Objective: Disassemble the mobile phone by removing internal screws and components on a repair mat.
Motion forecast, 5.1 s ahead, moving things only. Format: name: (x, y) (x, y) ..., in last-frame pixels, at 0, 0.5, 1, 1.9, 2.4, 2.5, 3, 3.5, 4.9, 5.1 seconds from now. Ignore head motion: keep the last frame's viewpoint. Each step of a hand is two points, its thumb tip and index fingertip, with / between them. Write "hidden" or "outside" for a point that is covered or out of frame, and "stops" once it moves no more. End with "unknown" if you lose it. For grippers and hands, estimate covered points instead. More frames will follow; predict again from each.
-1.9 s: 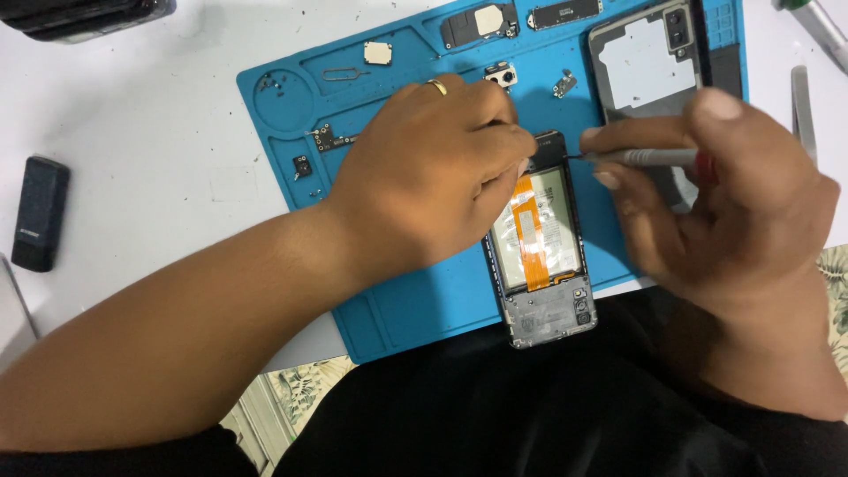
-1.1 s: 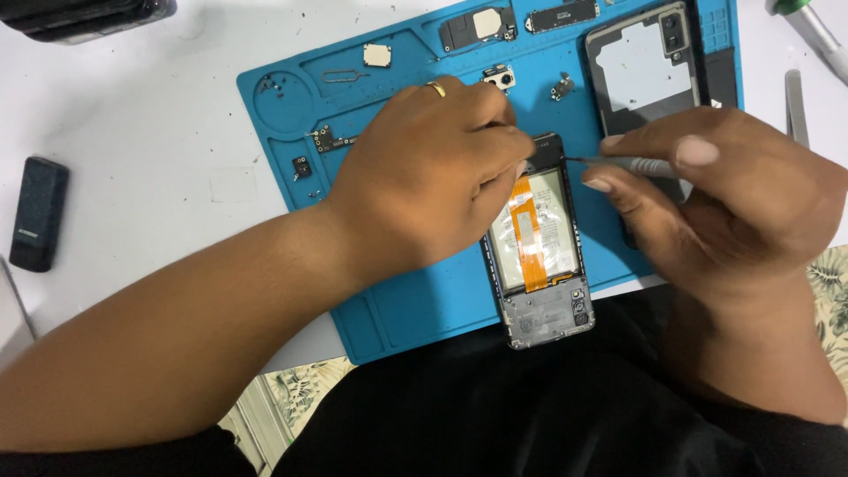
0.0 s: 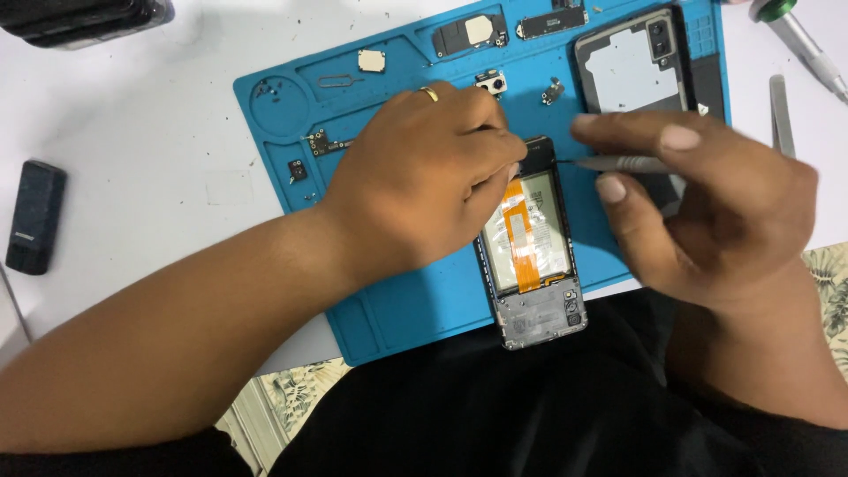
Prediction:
silver precision screwdriver with red cap: (636, 164) (615, 165) (621, 163) (757, 163) (758, 168) (766, 168) (743, 113) (658, 159) (647, 129) (555, 174)
left hand: (516, 169)/(512, 167) (512, 168)/(506, 173) (514, 156)/(506, 171) (507, 193)/(550, 174) (513, 192)/(545, 175) (510, 186)/(544, 173) (500, 164)/(538, 153) (496, 166)/(523, 149) (446, 90)/(487, 48) (431, 62)/(459, 31)
right hand: (610, 183)/(665, 133) (574, 177)/(628, 149) (587, 167)/(647, 132) (702, 170)/outside (705, 181)/outside (710, 176)/outside (727, 146)/(724, 119) (622, 169)/(643, 145) (643, 149)/(679, 139) (565, 189)/(557, 147)

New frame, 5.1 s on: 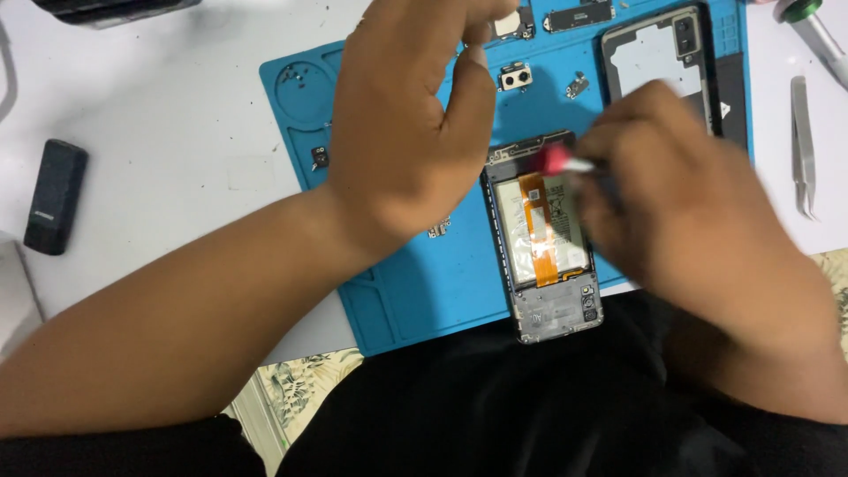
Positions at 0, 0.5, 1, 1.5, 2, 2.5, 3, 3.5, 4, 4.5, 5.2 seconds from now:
silver precision screwdriver with red cap: (583, 166) (490, 158) (457, 160) (488, 173) (628, 129) (583, 122) (583, 122) (585, 119) (585, 126) (585, 125) (578, 134)
left hand: (474, 47)/(507, 15) outside/(366, 58) (190, 39)/(162, 104) (408, 141)/(426, 133) (437, 177)/(453, 158) (432, 180)/(460, 163) (433, 184)/(462, 160) (438, 167)/(462, 154) (447, 184)/(463, 157) (446, 191)/(459, 157) (445, 192)/(458, 158)
right hand: (591, 181)/(587, 139) (508, 149)/(496, 142) (485, 148)/(466, 147) (504, 166)/(468, 153) (599, 134)/(600, 100) (534, 141)/(688, 27) (531, 139)/(671, 36) (536, 136)/(667, 34) (535, 132)/(656, 42) (532, 136)/(660, 45) (532, 146)/(657, 56)

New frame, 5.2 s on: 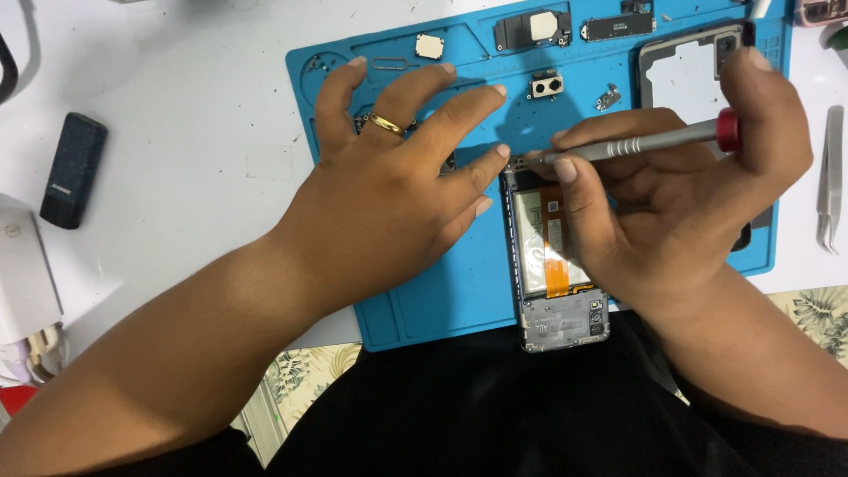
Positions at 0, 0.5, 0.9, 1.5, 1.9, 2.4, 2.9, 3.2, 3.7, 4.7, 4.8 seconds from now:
silver precision screwdriver with red cap: (628, 147) (589, 173) (538, 168) (539, 164) hidden hidden hidden hidden (542, 143) (761, 90) (734, 98)
left hand: (475, 192)/(493, 159) (478, 192)/(495, 158) (478, 184)/(493, 158) (471, 183)/(489, 158) (474, 192)/(500, 158) (480, 200)/(483, 169) (479, 202)/(477, 185) (469, 203)/(482, 176) (483, 196)/(470, 199) (476, 209)/(513, 161) (475, 208)/(513, 162)
right hand: (574, 153)/(731, 74) (536, 180)/(636, 132) (527, 182)/(552, 142) (531, 178)/(554, 148) (534, 188)/(531, 168) (533, 164)/(531, 143) (537, 195)/(514, 151) (524, 198)/(507, 151) (527, 163)/(510, 154) (736, 111)/(763, 75) (704, 121)/(728, 87)

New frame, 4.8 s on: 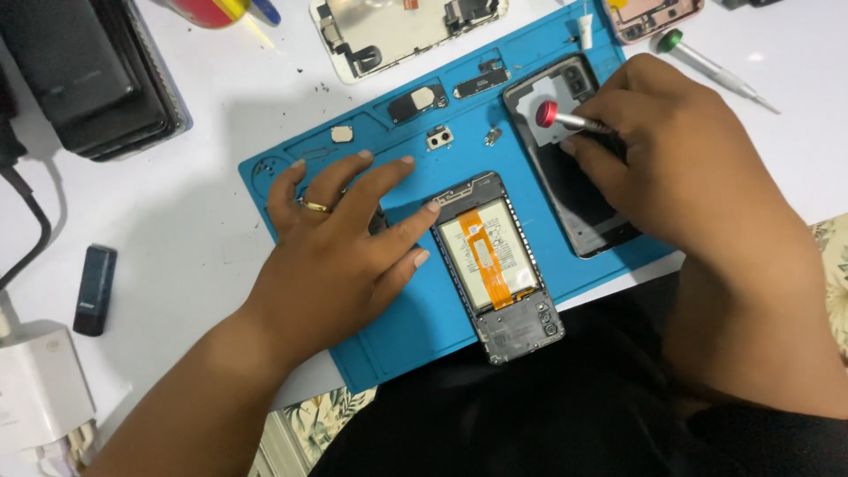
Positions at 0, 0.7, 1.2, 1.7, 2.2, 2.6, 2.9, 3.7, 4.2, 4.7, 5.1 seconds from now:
silver precision screwdriver with red cap: (590, 126) (562, 134) (554, 123) (584, 127) (561, 135) (583, 119) (532, 147) (480, 207) (489, 231) (551, 182) (564, 161)
left hand: (414, 257)/(430, 215) (416, 255)/(427, 215) (416, 250)/(426, 210) (419, 242)/(427, 211) (421, 240)/(427, 206) (417, 244)/(423, 212) (416, 251)/(422, 217) (411, 262)/(415, 221) (412, 257)/(422, 216) (410, 258)/(420, 217) (414, 267)/(426, 221)
right hand: (575, 148)/(584, 119) (571, 141)/(588, 125) (573, 136)/(591, 127) (585, 130)/(570, 118) (576, 133)/(572, 119) (581, 137)/(598, 101) (530, 165)/(538, 140) (476, 216)/(477, 197) (489, 224)/(474, 208) (532, 187)/(518, 186) (524, 172)/(590, 104)

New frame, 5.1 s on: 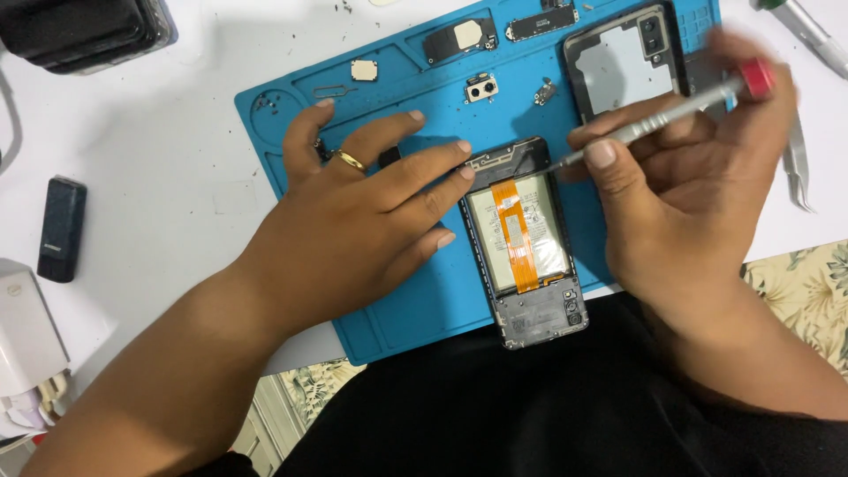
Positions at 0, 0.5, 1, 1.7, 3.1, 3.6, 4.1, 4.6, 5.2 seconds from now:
silver precision screwdriver with red cap: (649, 125) (637, 122) (635, 127) (627, 153) (540, 194) (558, 168) (539, 176) (526, 188) (805, 76)
right hand: (591, 133)/(706, 52) (590, 121)/(762, 30) (587, 132)/(761, 45) (579, 164)/(744, 99) (576, 184)/(548, 183) (563, 179)/(570, 144) (540, 177)/(546, 160) (542, 175)/(533, 178) (762, 75)/(778, 53)

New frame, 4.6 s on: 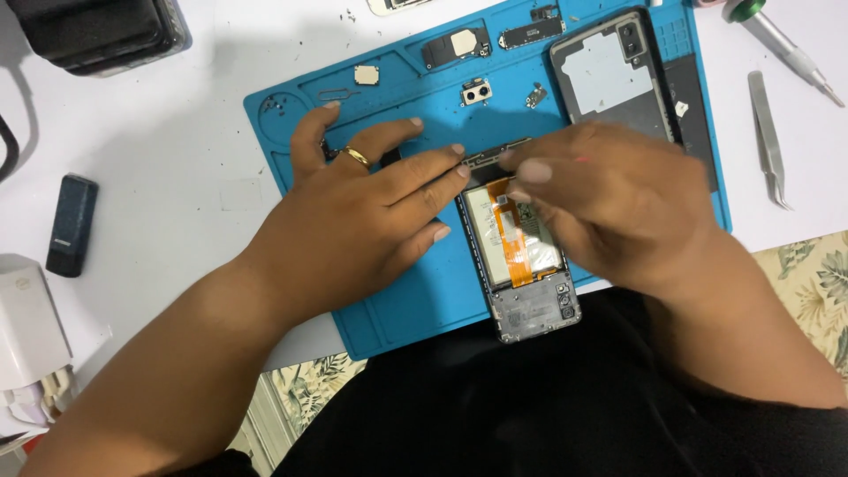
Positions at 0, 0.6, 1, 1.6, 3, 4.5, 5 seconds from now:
silver precision screwdriver with red cap: (519, 186) (773, 87) (704, 133) (634, 162) (642, 141) (541, 133) (544, 133)
left hand: (438, 225)/(463, 178) (431, 228)/(464, 192) (438, 228)/(468, 190) (439, 228)/(470, 192) (433, 228)/(460, 188) (426, 232)/(451, 193) (427, 231)/(452, 193)
right hand: (534, 175)/(525, 174) (734, 86)/(747, 66) (665, 155)/(683, 125) (617, 179)/(635, 170) (646, 140)/(642, 136) (539, 142)/(542, 125) (539, 143)/(539, 128)

